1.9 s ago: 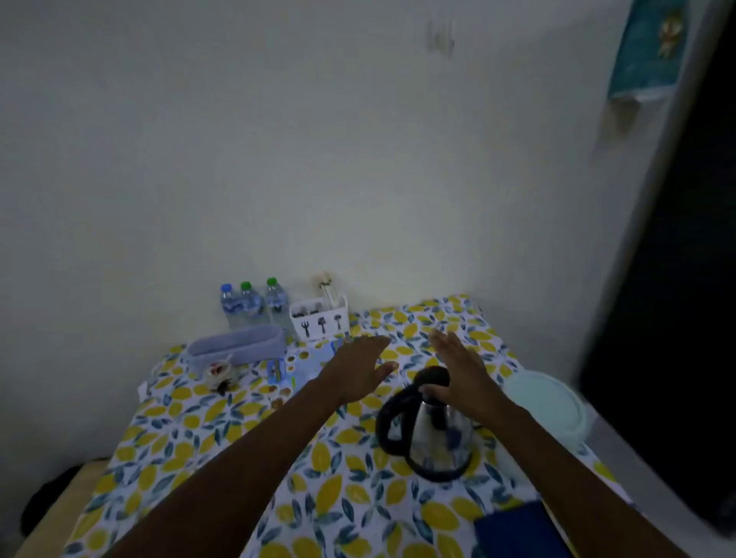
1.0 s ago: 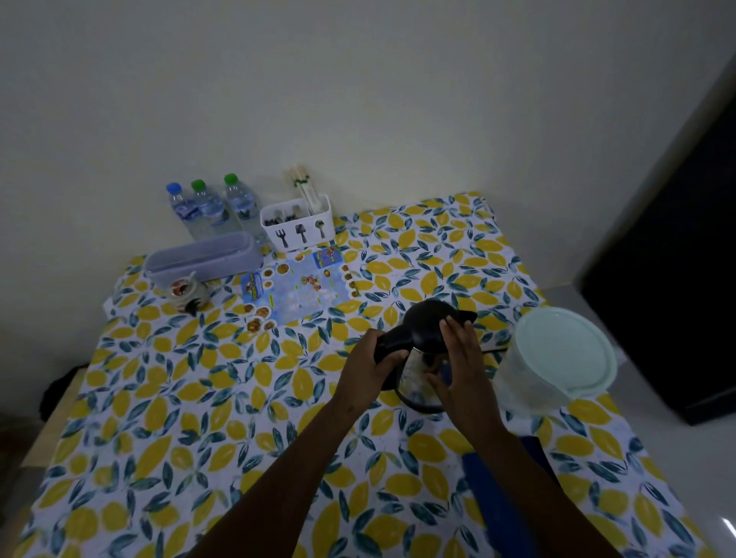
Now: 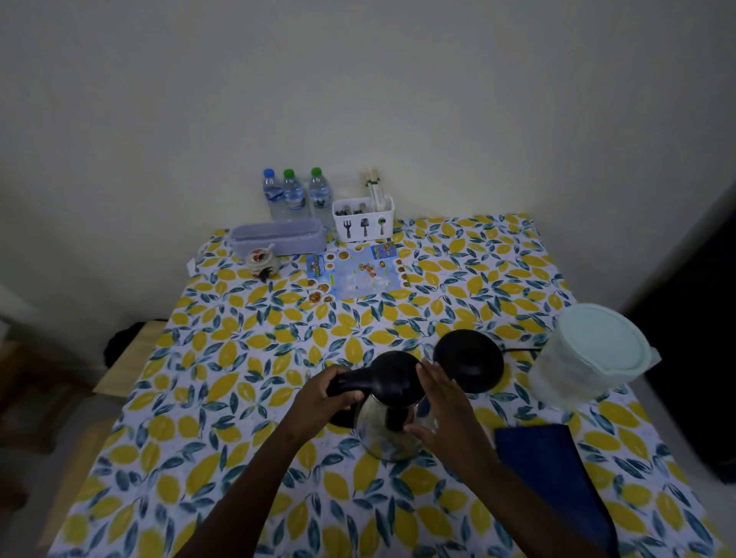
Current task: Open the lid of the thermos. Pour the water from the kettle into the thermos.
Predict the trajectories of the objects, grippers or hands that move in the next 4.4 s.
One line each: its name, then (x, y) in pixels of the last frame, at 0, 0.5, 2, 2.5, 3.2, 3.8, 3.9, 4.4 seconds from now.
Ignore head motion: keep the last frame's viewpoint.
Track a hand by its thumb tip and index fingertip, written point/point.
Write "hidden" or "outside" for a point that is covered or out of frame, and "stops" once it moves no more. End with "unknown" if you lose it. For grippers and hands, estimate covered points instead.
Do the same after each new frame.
clear plastic pitcher with mint lid: (587, 359) (587, 359) (587, 359) (587, 359) (587, 359) (581, 352) (583, 352) (570, 364)
left hand: (364, 392)/(357, 383) (384, 387)/(370, 367) (303, 383)/(296, 363) (449, 408)/(446, 371) (632, 374)/(616, 336) (650, 373)/(621, 322) (649, 374)/(622, 322) (629, 385)/(614, 336)
right hand: (402, 422)/(418, 364) (402, 427)/(428, 369) (399, 436)/(425, 377) (491, 448)/(514, 407) (684, 373)/(677, 374) (630, 329)/(618, 361) (629, 332)/(624, 363) (622, 349)/(630, 369)

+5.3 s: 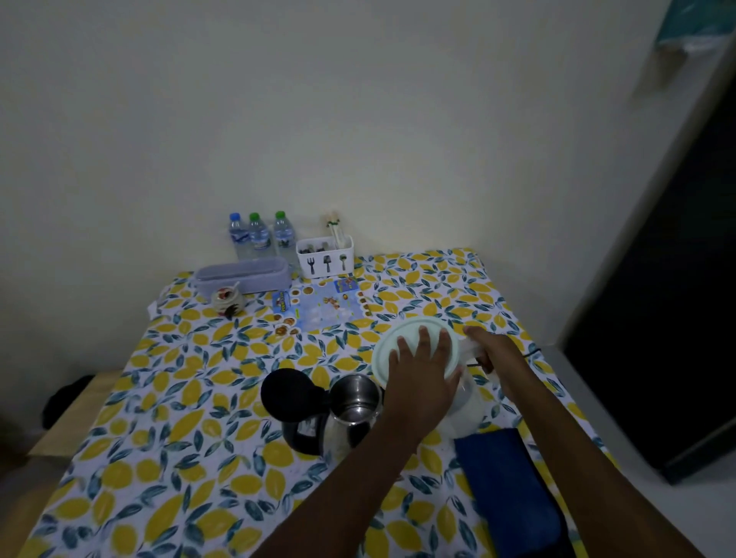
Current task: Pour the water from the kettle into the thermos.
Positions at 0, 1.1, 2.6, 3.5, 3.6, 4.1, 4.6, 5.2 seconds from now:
clear plastic pitcher with mint lid: (430, 375) (421, 375) (420, 383) (419, 387) (419, 387) (423, 388) (459, 381) (514, 356)
left hand: (457, 356)/(438, 345) (429, 353)/(410, 343) (428, 362)/(410, 342) (428, 367)/(410, 347) (431, 369)/(411, 343) (442, 375)/(422, 348) (496, 383)/(482, 351) (540, 370)/(543, 338)
right hand: (464, 328)/(483, 354) (435, 318)/(451, 338) (433, 322)/(451, 343) (432, 325)/(450, 344) (432, 325)/(450, 345) (445, 329)/(465, 354) (504, 351)/(511, 369) (561, 346)/(558, 355)

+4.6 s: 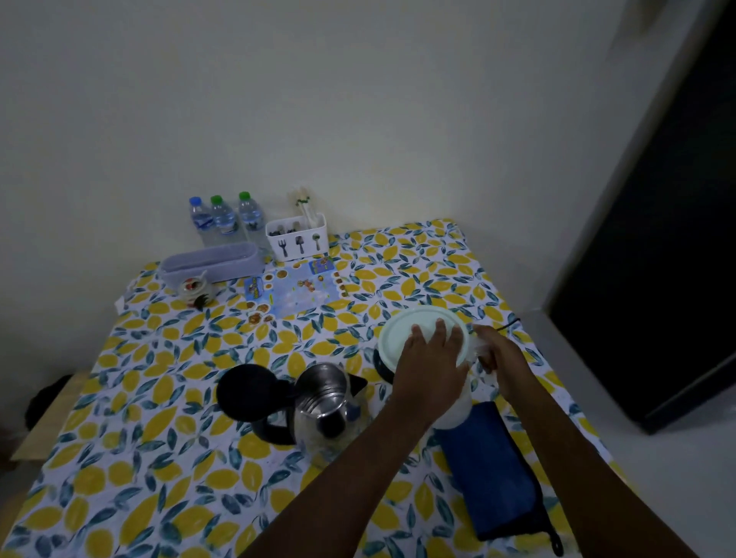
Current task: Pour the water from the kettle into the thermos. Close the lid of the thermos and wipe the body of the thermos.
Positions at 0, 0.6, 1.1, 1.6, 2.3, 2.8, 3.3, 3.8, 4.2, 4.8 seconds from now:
clear plastic pitcher with mint lid: (428, 364) (487, 332) (500, 330) stops
blue cloth with black trim: (489, 472) (489, 472) (489, 472) (489, 472) (489, 472) (489, 472) (489, 472) (489, 472) (489, 472) (480, 458)
left hand: (463, 365)/(450, 332) (513, 345)/(515, 312) (515, 362)/(521, 327) (494, 366)/(492, 338) (320, 425)/(318, 398) (246, 401)/(217, 371) (346, 397)/(334, 361) (348, 395)/(342, 366) (393, 417)/(393, 396) (430, 460)/(425, 441)
right hand: (473, 329)/(480, 348) (535, 318)/(532, 327) (545, 314)/(541, 331) (538, 354)/(550, 337) (364, 453)/(385, 397) (325, 449)/(362, 393) (332, 445)/(363, 386) (335, 452)/(368, 386) (396, 458)/(418, 403) (466, 472)/(469, 439)

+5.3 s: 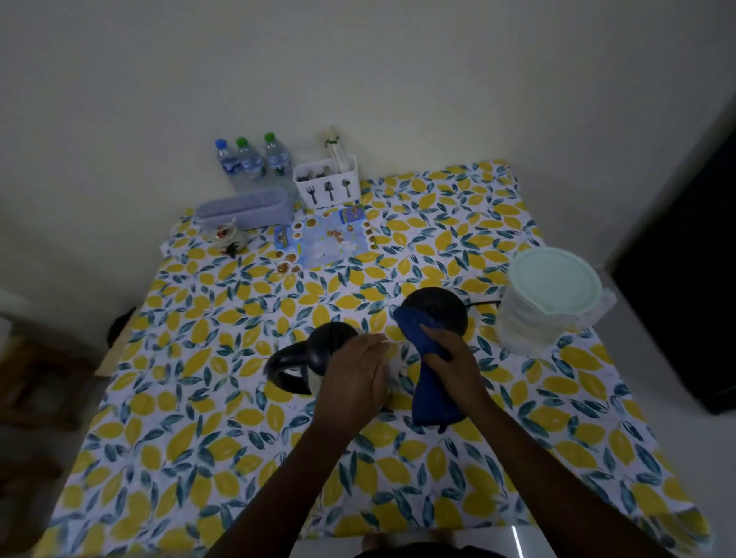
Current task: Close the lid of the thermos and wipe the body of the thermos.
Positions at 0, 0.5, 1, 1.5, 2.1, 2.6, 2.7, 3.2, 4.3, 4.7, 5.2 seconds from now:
blue cloth with black trim: (431, 370) (376, 349) (379, 375) (376, 398) (352, 401) (325, 399) (328, 386) (338, 426) (366, 402) (390, 433) (470, 430)
left hand: (380, 356)/(382, 340) (359, 345)/(344, 325) (356, 345)/(344, 323) (353, 347)/(344, 321) (331, 340)/(332, 317) (333, 343)/(334, 317) (332, 343)/(334, 317) (330, 342)/(334, 316) (329, 338)/(331, 313) (328, 339)/(329, 316) (421, 388)/(425, 369)
right hand: (423, 351)/(419, 327) (351, 311)/(345, 315) (384, 346)/(370, 349) (373, 396)/(391, 358) (328, 400)/(383, 362) (304, 392)/(367, 376) (301, 387)/(366, 372) (323, 412)/(379, 388) (352, 398)/(385, 354) (366, 428)/(396, 384) (454, 433)/(473, 379)

